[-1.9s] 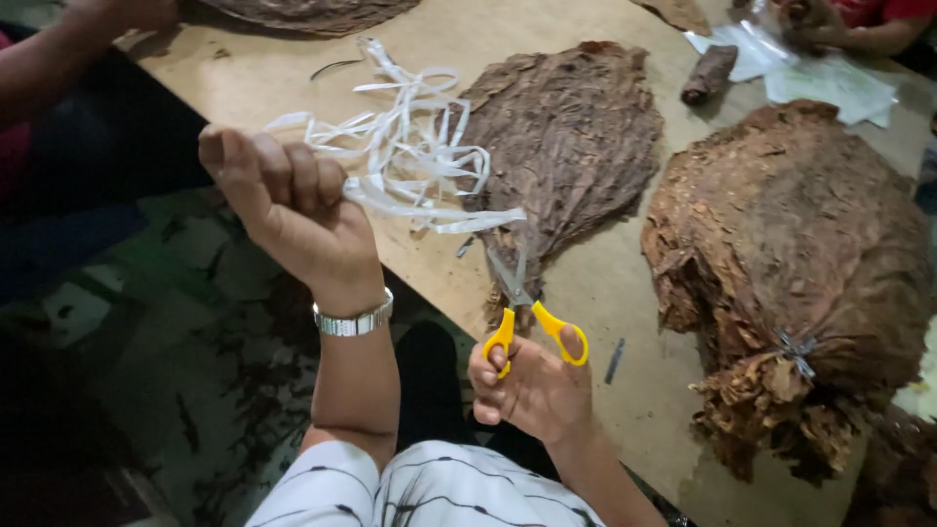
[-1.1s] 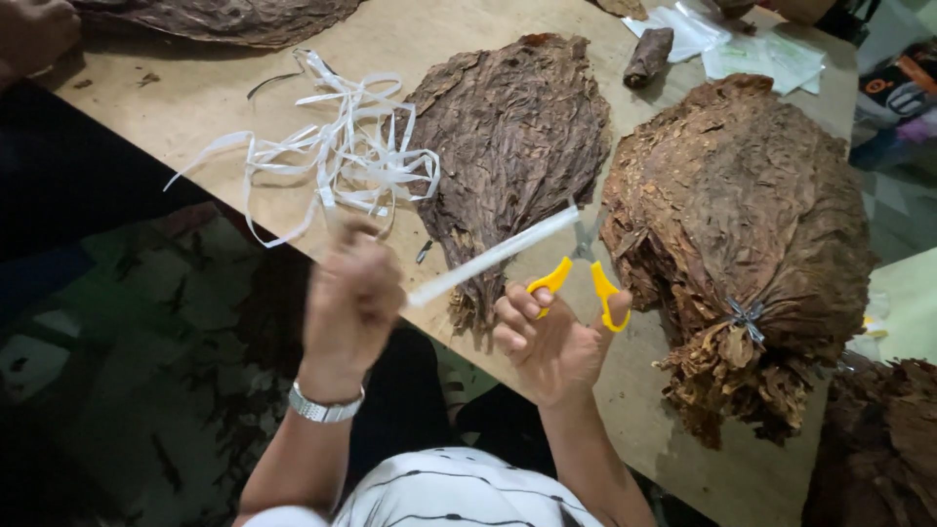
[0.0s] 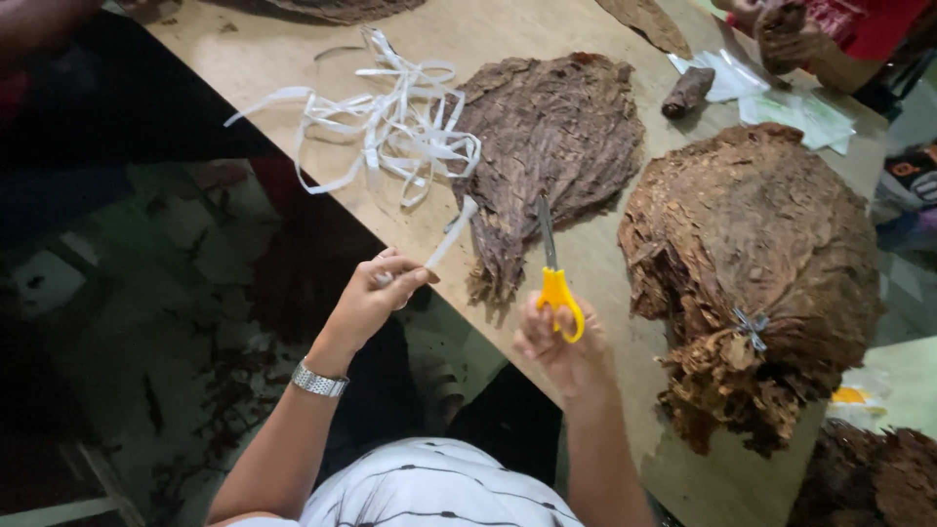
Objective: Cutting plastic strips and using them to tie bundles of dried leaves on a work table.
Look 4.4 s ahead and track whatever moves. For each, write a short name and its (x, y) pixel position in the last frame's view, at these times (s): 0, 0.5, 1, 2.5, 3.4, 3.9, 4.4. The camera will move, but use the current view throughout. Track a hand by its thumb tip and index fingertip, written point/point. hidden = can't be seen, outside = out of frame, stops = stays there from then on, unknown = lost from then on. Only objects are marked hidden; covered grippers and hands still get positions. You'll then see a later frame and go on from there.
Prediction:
yellow-handled scissors: (553, 275) (596, 292) (597, 327) hidden (583, 306) stops
short white plastic strip: (447, 242) (391, 141) outside (466, 141) (469, 160) (459, 140) (450, 83)
light brown dried leaf bundle: hidden hidden hidden outside (543, 4) outside (536, 100)
left hand: (428, 275)/(431, 283) (381, 172)/(396, 189) outside (457, 158)/(464, 119) (453, 181)/(466, 140) (440, 164)/(453, 126) (454, 60)/(463, 45)
right hand: (559, 308)/(551, 318) (587, 325)/(619, 326) (602, 374)/(613, 369) outside/(523, 28) (596, 20)/(601, 45) outside/(612, 22) (586, 162)/(588, 178)

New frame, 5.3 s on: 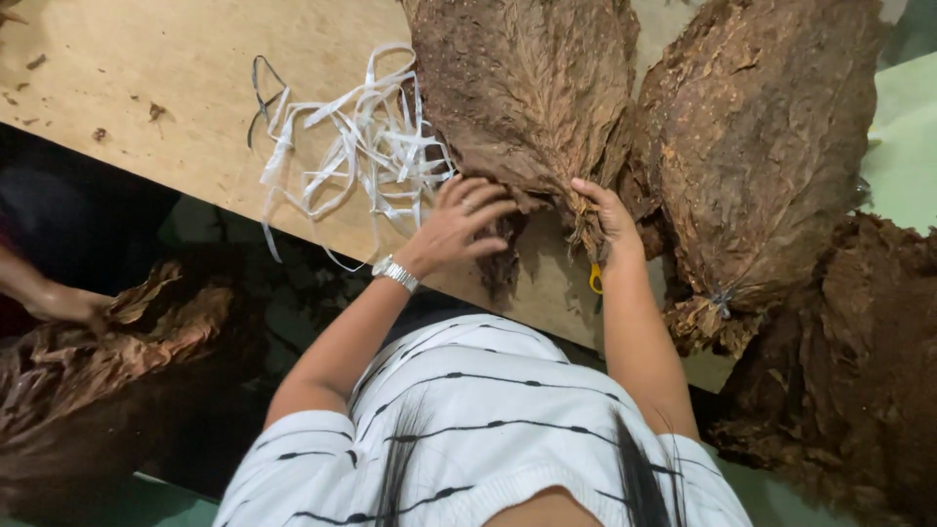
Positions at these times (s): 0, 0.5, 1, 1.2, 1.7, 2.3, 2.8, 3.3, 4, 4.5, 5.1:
short white plastic strip: hidden hidden (553, 272) (552, 261) (570, 245) (592, 225) (587, 222) (580, 219) (582, 209) (587, 202) (583, 212)
light brown dried leaf bundle: (524, 88) (525, 91) (549, 111) (548, 121) stops
left hand: (511, 250)/(517, 205) (420, 178)/(411, 185) (525, 283)/(518, 285) (535, 270)/(522, 273) (546, 235)/(545, 244) (527, 237)/(513, 235) (526, 222)/(518, 221) (569, 224)/(562, 224) (586, 224)/(584, 218) (592, 213)/(578, 198) (581, 209)/(574, 206)
right hand: (579, 181)/(575, 182) (588, 177)/(578, 180) (599, 179)/(580, 185) (584, 193)/(566, 194) (561, 209)/(563, 210) (598, 224)/(595, 220) (604, 207)/(606, 208) (583, 216)/(594, 221) (579, 211)/(582, 203) (594, 215)/(595, 213) (594, 206)/(600, 207)

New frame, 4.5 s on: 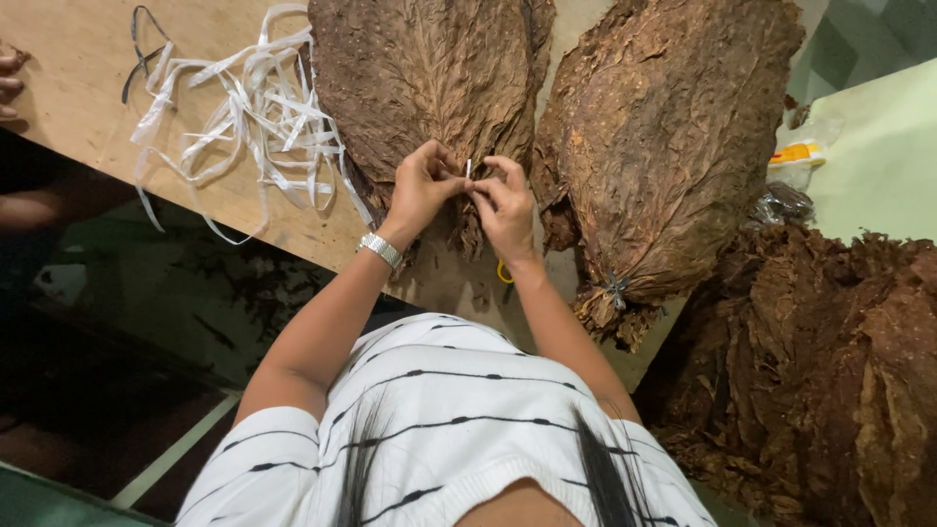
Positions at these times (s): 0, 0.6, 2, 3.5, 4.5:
left hand: (474, 186)/(460, 169) (469, 183)/(465, 181) (454, 158)/(461, 165) (453, 205)/(459, 196) (461, 195)/(459, 189)
right hand: (475, 187)/(474, 184) (481, 180)/(484, 180) (502, 151)/(503, 167) (441, 183)/(447, 191) (463, 194)/(461, 192)

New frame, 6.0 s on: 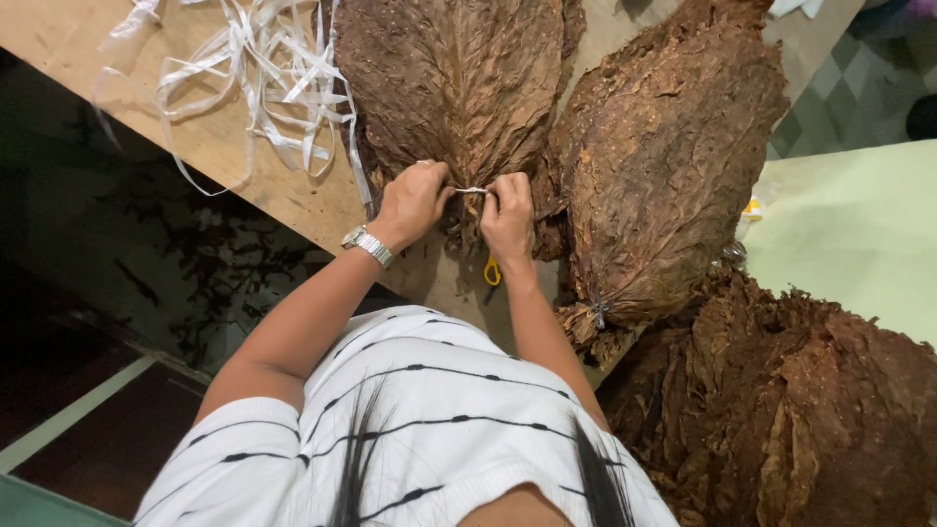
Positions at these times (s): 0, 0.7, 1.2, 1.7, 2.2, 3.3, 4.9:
light brown dried leaf bundle: (451, 81) (451, 81) (451, 81) (451, 81) (451, 81) (456, 56) hidden
left hand: (450, 193)/(442, 187) (470, 200)/(463, 193) (459, 191)/(454, 188) (467, 192)/(457, 186) (481, 203)/(479, 181) (435, 202)/(439, 194) unknown
right hand: (492, 194)/(489, 193) (486, 195)/(480, 191) (485, 192)/(484, 191) (485, 188)/(487, 190) (490, 184)/(491, 189) (498, 161)/(521, 178) unknown

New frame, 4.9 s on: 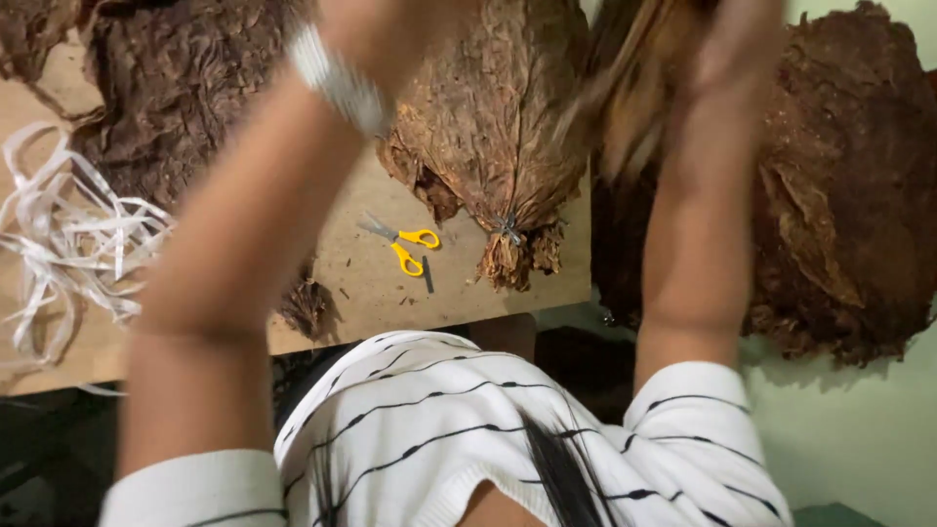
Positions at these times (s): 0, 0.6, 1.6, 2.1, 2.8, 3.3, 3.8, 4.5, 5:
short white plastic strip: hidden (576, 175) (593, 188) stops
light brown dried leaf bundle: hidden (533, 55) (505, 29) (517, 48) stops
short white plastic strip: (239, 279) (239, 279) (239, 279) (285, 229) (343, 166) (340, 182) (315, 210) (352, 216) (372, 212)

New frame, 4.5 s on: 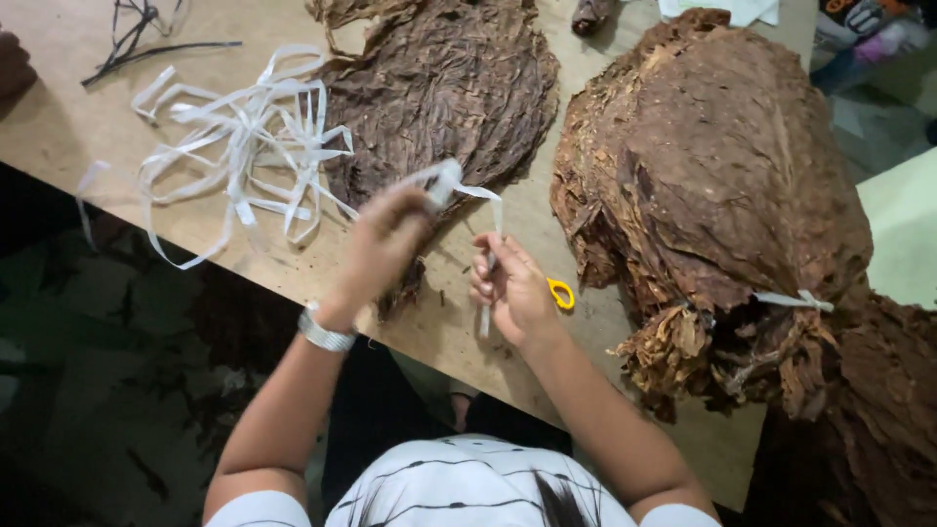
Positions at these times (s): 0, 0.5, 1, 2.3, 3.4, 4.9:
short white plastic strip: (496, 227) (512, 245) (462, 341) (537, 265) (438, 213) (424, 182)
left hand: (425, 225)/(436, 213) (470, 252)/(475, 234) (777, 312)/(858, 314) (516, 308)/(518, 280) (421, 216)/(447, 212) (320, 144)/(326, 158)
right hand: (493, 236)/(477, 241) (500, 251)/(494, 259) (468, 312)/(476, 313) (534, 277)/(520, 285) (454, 243)/(436, 231) (517, 188)/(511, 186)

